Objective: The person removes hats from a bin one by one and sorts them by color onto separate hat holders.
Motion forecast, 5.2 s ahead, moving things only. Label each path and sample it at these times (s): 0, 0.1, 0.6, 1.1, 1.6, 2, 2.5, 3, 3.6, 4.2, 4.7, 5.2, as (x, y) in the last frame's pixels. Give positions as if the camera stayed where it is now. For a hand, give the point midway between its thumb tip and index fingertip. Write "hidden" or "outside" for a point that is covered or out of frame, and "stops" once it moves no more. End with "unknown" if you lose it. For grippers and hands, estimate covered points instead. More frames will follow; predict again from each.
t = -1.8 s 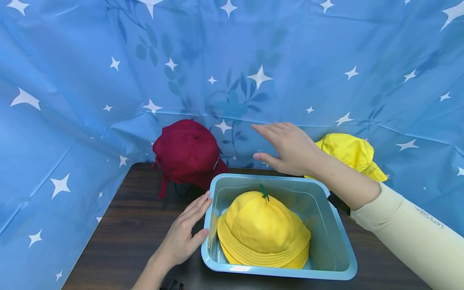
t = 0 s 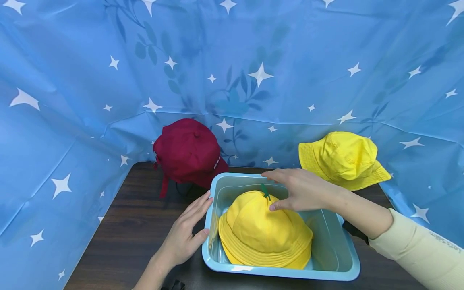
yellow bucket hat with green sprout: (265, 227) (265, 227) (265, 227) (265, 227) (265, 229) (265, 230) (267, 228) (271, 224) (274, 217) (279, 203) (291, 192) (303, 184)
right hand: (269, 192) (270, 194) (271, 199) (276, 208) (278, 209) (280, 212) (283, 208) (286, 202) (292, 197) (308, 180) (325, 166) (342, 157)

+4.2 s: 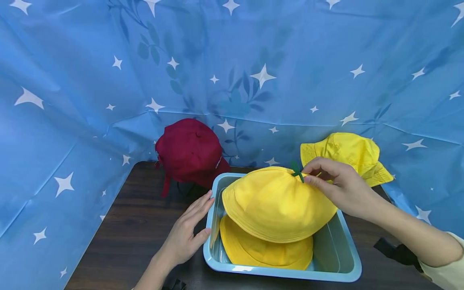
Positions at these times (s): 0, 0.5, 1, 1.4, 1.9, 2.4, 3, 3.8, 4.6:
yellow bucket hat with green sprout: (281, 204) (292, 192) (305, 184) (317, 175) (330, 163) (339, 157) (348, 146) (366, 136) (381, 123)
right hand: (309, 180) (327, 166) (344, 157) (360, 146) (375, 131) (383, 126) (395, 112) (420, 98) (439, 85)

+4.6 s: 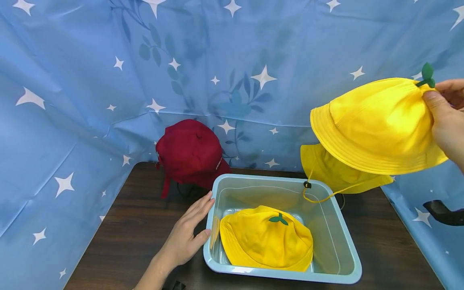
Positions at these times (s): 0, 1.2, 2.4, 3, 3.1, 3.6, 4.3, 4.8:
yellow bucket hat with green sprout: (381, 125) (378, 124) (360, 142) (354, 149) (354, 150) (350, 155) (348, 159) (348, 159)
right hand: (438, 87) (428, 89) (401, 116) (388, 124) (386, 125) (382, 132) (383, 140) (380, 140)

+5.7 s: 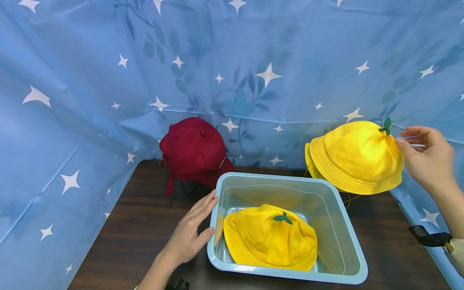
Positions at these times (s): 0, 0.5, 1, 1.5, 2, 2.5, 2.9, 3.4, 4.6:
right hand: (410, 133) (403, 138) (385, 150) (371, 162) (349, 177) (330, 191) (320, 201) (310, 207) (290, 214)

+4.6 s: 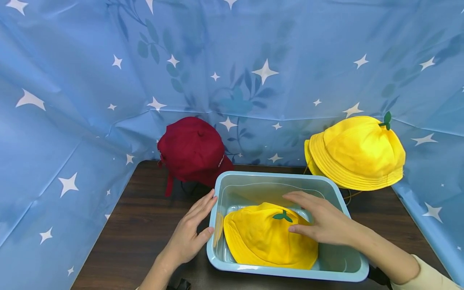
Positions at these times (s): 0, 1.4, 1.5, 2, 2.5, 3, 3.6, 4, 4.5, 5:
yellow bucket hat with green sprout: (271, 235) (272, 234) (272, 234) (274, 231) (275, 230) (279, 225) (285, 218) (287, 212) (309, 205) (323, 191)
right hand: (289, 213) (290, 217) (291, 216) (298, 212) (303, 210) (309, 202) (323, 192) (330, 182) (339, 174) (355, 158)

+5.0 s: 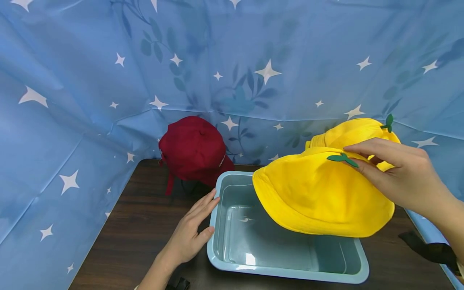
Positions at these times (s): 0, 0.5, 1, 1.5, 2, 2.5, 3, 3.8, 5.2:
yellow bucket hat with green sprout: (325, 193) (341, 177) (356, 161) (373, 143) (385, 129) (396, 120) (396, 122) (397, 126) (374, 148)
right hand: (357, 159) (376, 136) (392, 115) (413, 90) (426, 74) (436, 61) unknown

